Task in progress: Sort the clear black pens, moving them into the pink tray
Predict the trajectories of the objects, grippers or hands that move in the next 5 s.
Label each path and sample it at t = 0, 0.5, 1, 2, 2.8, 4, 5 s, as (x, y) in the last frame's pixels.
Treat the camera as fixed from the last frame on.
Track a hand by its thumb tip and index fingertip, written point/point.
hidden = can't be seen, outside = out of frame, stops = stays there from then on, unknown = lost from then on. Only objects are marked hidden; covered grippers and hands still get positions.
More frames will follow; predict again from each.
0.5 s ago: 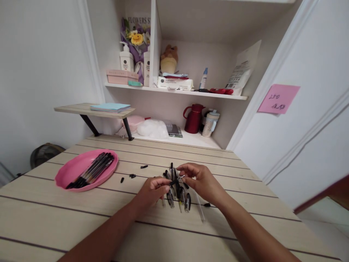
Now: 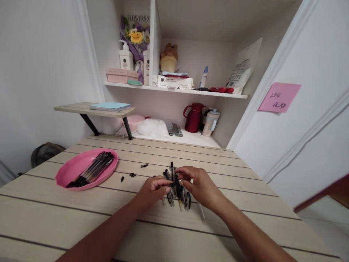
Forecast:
clear black pen: (169, 183) (169, 183) (168, 184) (166, 181) (156, 177) (159, 174) (160, 173)
clear black pen cap: hidden hidden hidden hidden hidden (173, 158) (165, 163)
left hand: (170, 189)/(175, 186) (170, 187)/(175, 184) (170, 187)/(175, 184) (167, 185)/(171, 179) (160, 175)/(158, 171) (161, 174)/(161, 175) (161, 177)/(163, 175)
right hand: (183, 183)/(173, 174) (181, 181)/(178, 177) (178, 182)/(182, 185) (186, 171)/(184, 177) (207, 177)/(205, 180) (171, 159)/(171, 158) (164, 162)/(164, 161)

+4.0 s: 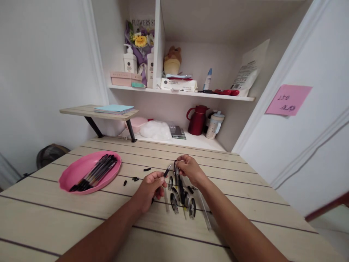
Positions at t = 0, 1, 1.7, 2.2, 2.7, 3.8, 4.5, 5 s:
clear black pen: (162, 179) (164, 177) (160, 176) (146, 170) (99, 164) hidden hidden hidden
clear black pen cap: (177, 162) (169, 168) (165, 163) (152, 157) (106, 155) hidden hidden hidden
clear black pen cap: hidden hidden hidden (154, 186) (154, 186) (159, 181) (164, 182) (164, 182)
left hand: (165, 179)/(165, 179) (165, 183)/(167, 180) (162, 179)/(164, 172) (150, 172)/(147, 165) (100, 166)/(102, 163) (154, 186)/(155, 183) (134, 164)/(135, 164) (135, 180)/(137, 179)
right hand: (175, 163)/(175, 162) (168, 167)/(168, 165) (173, 161)/(172, 160) (199, 172)/(197, 176) (206, 172)/(203, 175) (214, 172)/(212, 175) (209, 175)/(210, 180) (210, 174)/(210, 179)

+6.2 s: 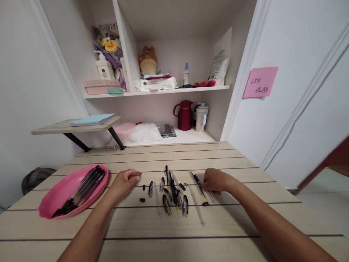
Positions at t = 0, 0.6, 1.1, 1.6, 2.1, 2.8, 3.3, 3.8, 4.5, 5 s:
clear pen barrel: (209, 194) (176, 190) (169, 195) (170, 195) (171, 194) (176, 198) (175, 195) (173, 189) (173, 191) (167, 185)
black ink refill: (199, 185) (196, 180) (193, 177) (191, 178) (190, 167) (194, 162) (196, 163) (192, 165) (192, 166) (167, 174)
left hand: (140, 179)/(141, 177) (173, 186)/(176, 186) (169, 185)/(172, 187) (173, 190)/(175, 193) (174, 191)/(177, 190) (177, 198)/(181, 198) (176, 197)/(180, 197) (173, 195)/(176, 197) (173, 196)/(176, 194) (170, 186)/(171, 182)
right hand: (209, 189)/(213, 195) (180, 191)/(185, 195) (201, 188)/(197, 183) (204, 184)/(196, 177) (196, 179)/(194, 179) (188, 167)/(188, 167) (188, 169)/(190, 169) (185, 174)/(186, 175) (185, 175)/(186, 175) (184, 182)/(185, 185)

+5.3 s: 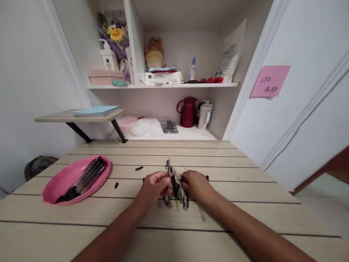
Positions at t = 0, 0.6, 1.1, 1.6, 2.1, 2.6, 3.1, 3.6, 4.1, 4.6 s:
clear pen barrel: (168, 178) (174, 184) (176, 183) (170, 182) (163, 173) (158, 170) (153, 167) (140, 161) (138, 160) (135, 159)
black ink refill: (168, 168) (177, 176) (179, 176) hidden hidden hidden hidden hidden hidden hidden
black rubber pen grip: (183, 180) (188, 160) (184, 167) (174, 177) (165, 164) (156, 158) (150, 156) (135, 150) (131, 150) (128, 149)
left hand: (171, 179)/(173, 175) (176, 189)/(179, 188) (176, 190)/(180, 189) (173, 184)/(176, 185) (167, 175)/(168, 172) (160, 170)/(161, 166) (156, 168)/(155, 165) (143, 161)/(142, 158) (140, 160)/(140, 156) (138, 159)/(138, 155)
right hand: (185, 183)/(185, 184) (191, 161)/(193, 159) (185, 166)/(185, 162) (178, 176)/(175, 175) (188, 182)/(189, 184) (196, 200)/(187, 200) (196, 179)/(193, 182) (190, 178)/(187, 181) (158, 188)/(155, 189) (147, 189)/(147, 187)

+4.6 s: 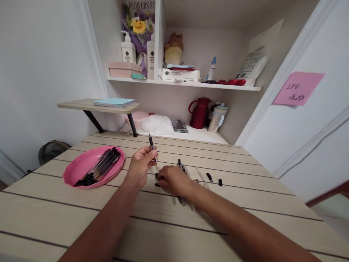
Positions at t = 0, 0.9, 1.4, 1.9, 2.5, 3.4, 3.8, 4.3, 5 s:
clear pen barrel: (154, 153) (158, 157) (160, 157) (160, 157) (162, 157) (164, 159) (165, 161) (167, 162) (159, 157)
black rubber pen grip: (151, 141) (150, 145) (151, 147) (151, 149) (152, 149) (156, 151) (159, 149) (170, 151) (161, 147)
small black pen end plug: (157, 175) (170, 169) (172, 168) (174, 167) (176, 168) (175, 171) (172, 176) hidden hidden
left hand: (157, 152)/(156, 148) (160, 154)/(157, 151) (163, 156)/(159, 152) (164, 156)/(160, 154) (165, 156)/(162, 152) (167, 159)/(165, 155) (167, 160)/(165, 154) (171, 162)/(173, 156) (164, 157)/(164, 152)
right hand: (161, 183)/(160, 182) (172, 171)/(173, 167) (173, 170)/(174, 167) (174, 168)/(175, 166) (174, 170)/(176, 167) (174, 173)/(175, 175) (183, 167)/(181, 165) (211, 182)/(209, 186) (191, 181)/(186, 182)

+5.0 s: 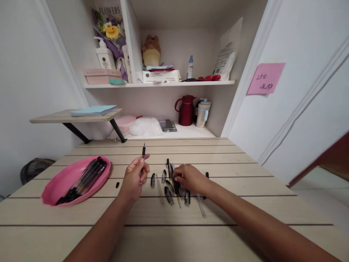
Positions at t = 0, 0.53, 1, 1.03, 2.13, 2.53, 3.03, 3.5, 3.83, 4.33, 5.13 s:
clear pen barrel: (142, 162) (132, 157) (135, 159) (135, 159) (145, 163) (158, 170) (161, 171) stops
black rubber pen grip: (143, 151) (132, 147) (136, 149) (136, 149) (148, 154) (162, 163) (165, 165) stops
small pen tip cone: hidden hidden (167, 162) (167, 162) (167, 157) (174, 154) (169, 157) (169, 161) stops
left hand: (146, 161)/(148, 155) (135, 156)/(139, 152) (138, 157)/(141, 153) (138, 157)/(141, 153) (148, 162)/(152, 159) (161, 170)/(165, 174) (163, 172)/(166, 175) (164, 173)/(165, 181) stops
right hand: (178, 180)/(174, 181) (172, 165)/(170, 166) (170, 168)/(166, 165) (170, 168)/(166, 165) (169, 160)/(166, 161) (175, 152)/(174, 151) (169, 158)/(168, 157) (168, 160)/(168, 161) (169, 158)/(166, 158) (168, 161)/(171, 162) (169, 162)/(169, 161)

